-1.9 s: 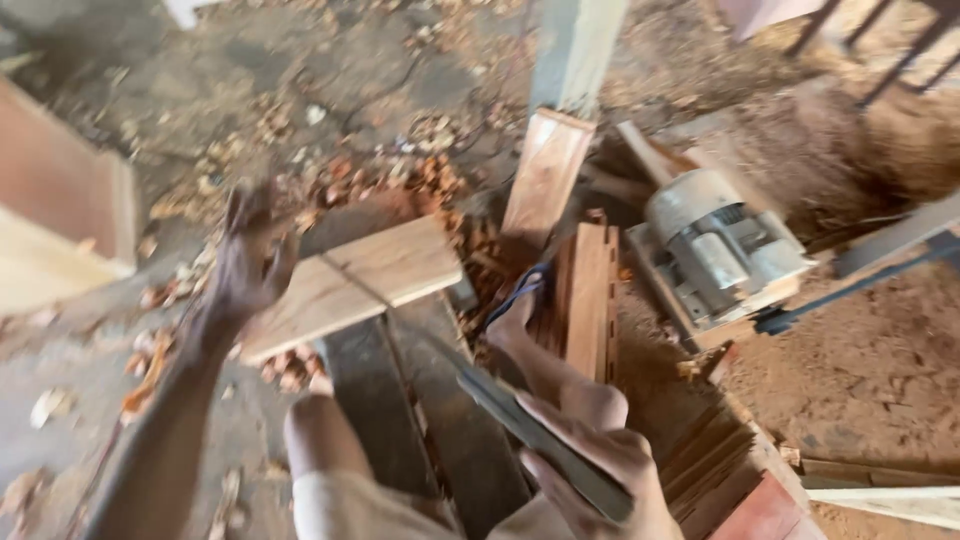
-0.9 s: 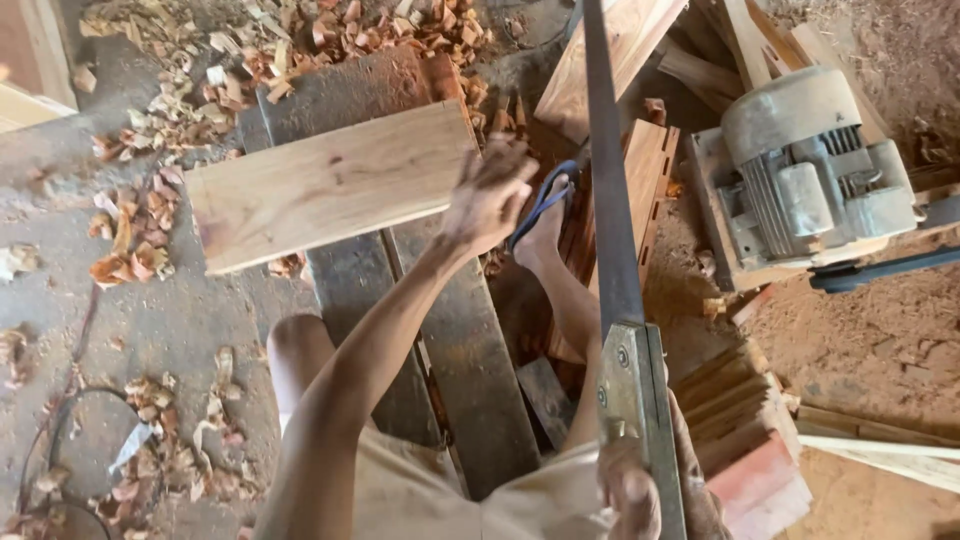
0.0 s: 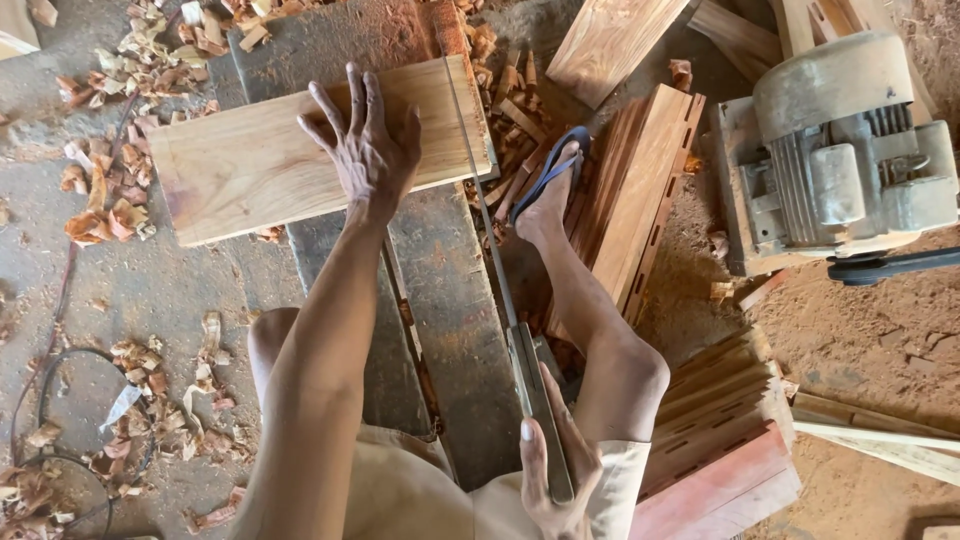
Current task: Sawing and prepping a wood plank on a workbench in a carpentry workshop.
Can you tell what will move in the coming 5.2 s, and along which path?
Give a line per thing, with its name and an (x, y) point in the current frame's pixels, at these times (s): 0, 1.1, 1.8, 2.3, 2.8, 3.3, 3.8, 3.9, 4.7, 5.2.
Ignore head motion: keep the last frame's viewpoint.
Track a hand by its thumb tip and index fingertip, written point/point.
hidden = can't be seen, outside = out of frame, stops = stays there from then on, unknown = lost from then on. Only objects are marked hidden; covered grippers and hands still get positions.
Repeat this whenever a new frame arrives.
hand saw: (507, 300) (511, 305) (507, 312) (484, 202) (470, 126) (506, 292) (513, 322) (519, 334) (506, 244) (525, 329)
right hand: (540, 419)/(549, 375) (546, 425)/(551, 389) (543, 432)/(550, 393) (509, 320)/(526, 279) (492, 239)/(509, 209) (554, 393)/(542, 360) (585, 142)/(548, 152) (586, 142)/(547, 152) (533, 345)/(523, 318) (580, 131)/(542, 142)

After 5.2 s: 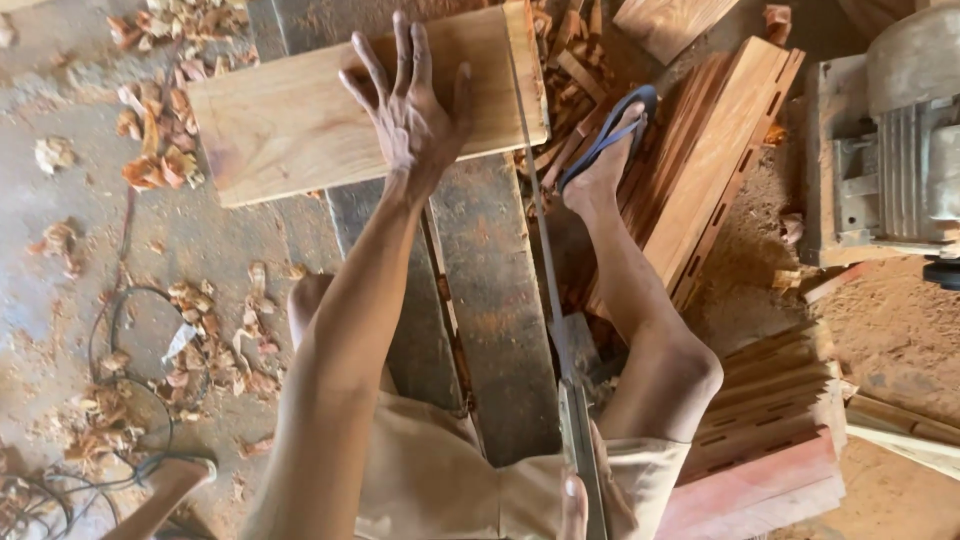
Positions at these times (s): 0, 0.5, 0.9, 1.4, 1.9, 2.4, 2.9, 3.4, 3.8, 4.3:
hand saw: (558, 322) (535, 199) (531, 138) (561, 325) (556, 309) (533, 151) (528, 103) (559, 280) (557, 279) (530, 120)
right hand: (643, 105)/(597, 115) (640, 108)/(596, 114) (604, 139)/(582, 131) (562, 367)/(585, 325) (649, 119)/(599, 126) (610, 132)/(585, 135) (560, 192)/(559, 180) (632, 124)/(596, 123) (640, 122)/(595, 135) (561, 222)/(617, 211)

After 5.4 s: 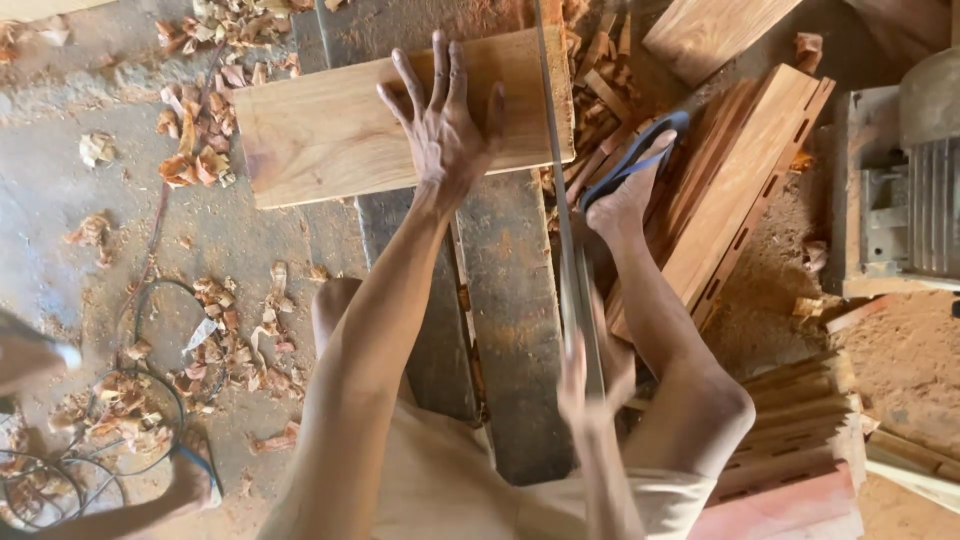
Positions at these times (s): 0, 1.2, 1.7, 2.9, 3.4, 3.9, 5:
hand saw: (564, 218) (576, 346) (560, 261) (554, 140) (562, 130) (569, 314) (559, 277)
left hand: (497, 85)/(450, 33) (513, 88)/(475, 40) (507, 76)/(466, 28) (511, 70)/(470, 24) (514, 78)/(474, 33) (513, 77)/(470, 30) (507, 69)/(471, 22)
right hand: (653, 156)/(610, 152) (637, 183)/(598, 181) (636, 173)/(610, 161) (554, 249)/(568, 209) (595, 280)/(578, 216) (640, 169)/(610, 159) (625, 188)/(587, 183)

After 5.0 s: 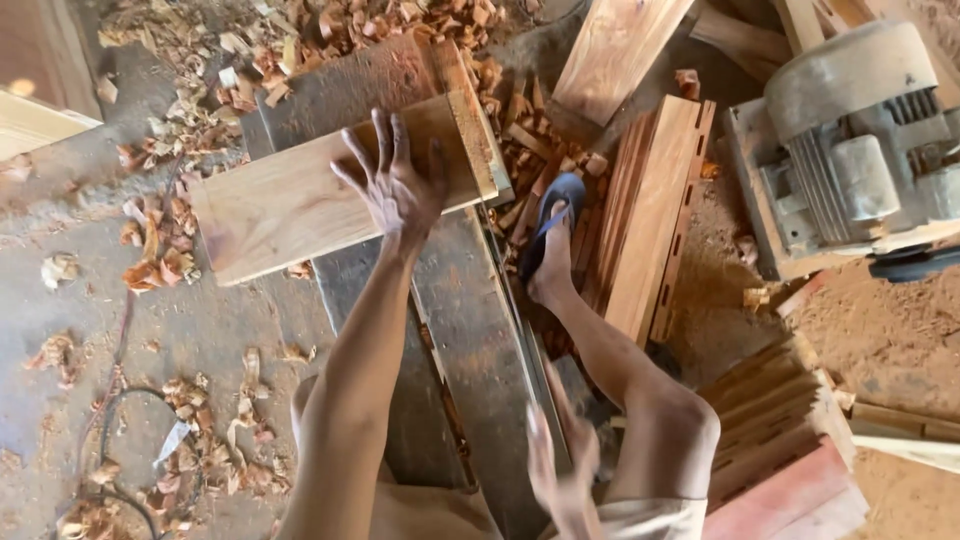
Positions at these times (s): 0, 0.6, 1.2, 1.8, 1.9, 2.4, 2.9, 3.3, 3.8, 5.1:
hand saw: (514, 307) (501, 249) (487, 213) (458, 133) (490, 231) (456, 126) (507, 277) (521, 338) (469, 171) (474, 179)
right hand: (553, 217)/(522, 220) (562, 206)/(534, 211) (502, 295)/(514, 253) (481, 236)/(491, 191) (505, 326)/(532, 283) (483, 217)/(493, 182) (543, 375)/(536, 327) (552, 204)/(538, 199) (508, 223)/(513, 195) (495, 271)/(513, 234)

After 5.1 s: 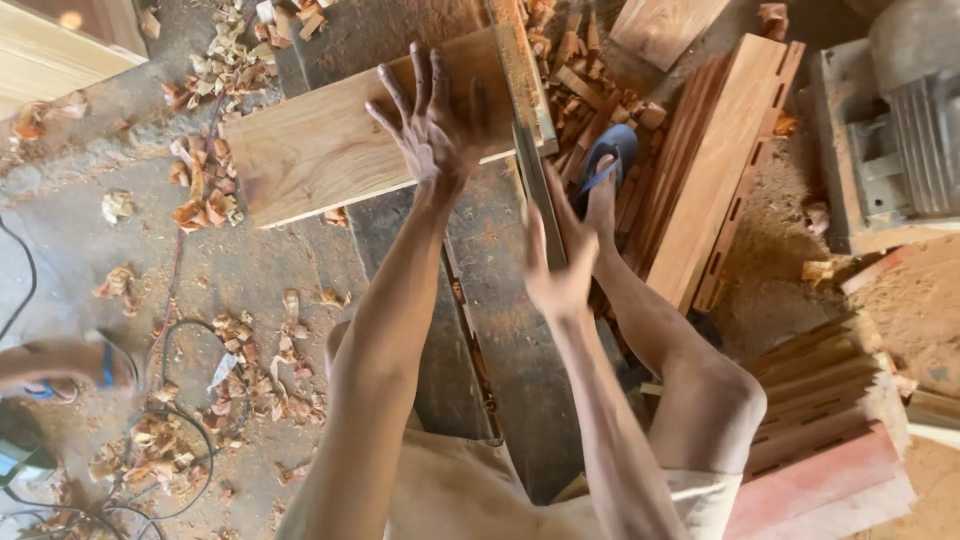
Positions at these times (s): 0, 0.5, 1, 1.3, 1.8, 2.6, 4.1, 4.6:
hand saw: (519, 123) (522, 131) (567, 332) (508, 112) (524, 157) (512, 114) (564, 356) (522, 189)
right hand: (536, 226)/(558, 186) (551, 235)/(554, 187) (607, 166)/(585, 159) (550, 177)/(545, 147) (607, 164)/(571, 173) (555, 172)/(548, 145) (617, 168)/(596, 168) (600, 164)/(580, 165)

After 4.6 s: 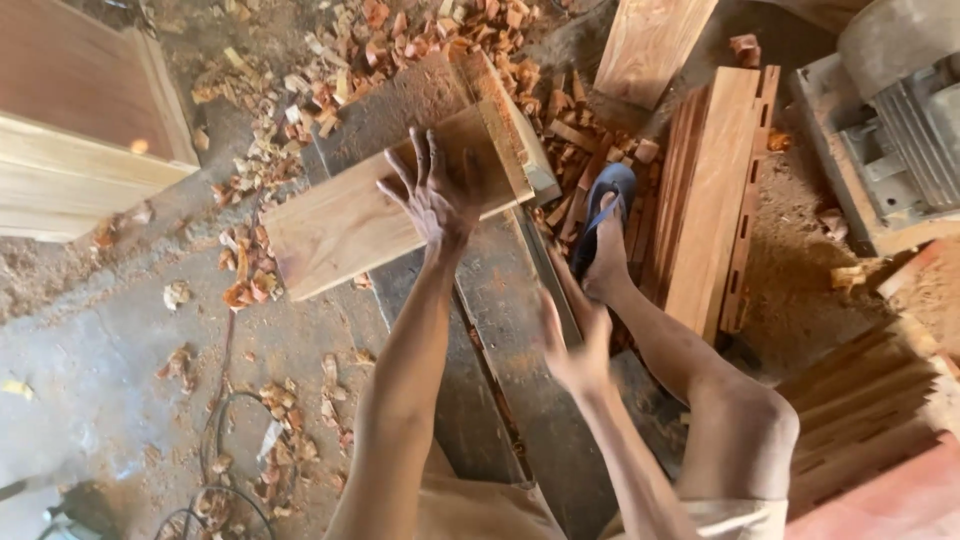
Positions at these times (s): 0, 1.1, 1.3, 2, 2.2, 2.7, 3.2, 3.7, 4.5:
hand saw: (521, 225) (521, 216) (518, 222) (548, 293) (577, 371) (478, 141) (474, 130) (466, 125) (476, 126)
left hand: (468, 149)/(433, 126) (466, 149)/(429, 128) (458, 145)/(422, 123) (454, 142)/(414, 117) (458, 148)/(417, 124) (461, 146)/(422, 122) (452, 149)/(421, 120) (454, 154)/(423, 121) (457, 150)/(430, 122)
right hand: (586, 193)/(572, 197) (546, 281)/(549, 241) (541, 235)/(540, 215) (589, 194)/(566, 195) (588, 193)/(572, 191) (498, 248)/(511, 187) (498, 226)/(516, 160) (488, 226)/(500, 168) (496, 222)/(517, 166)

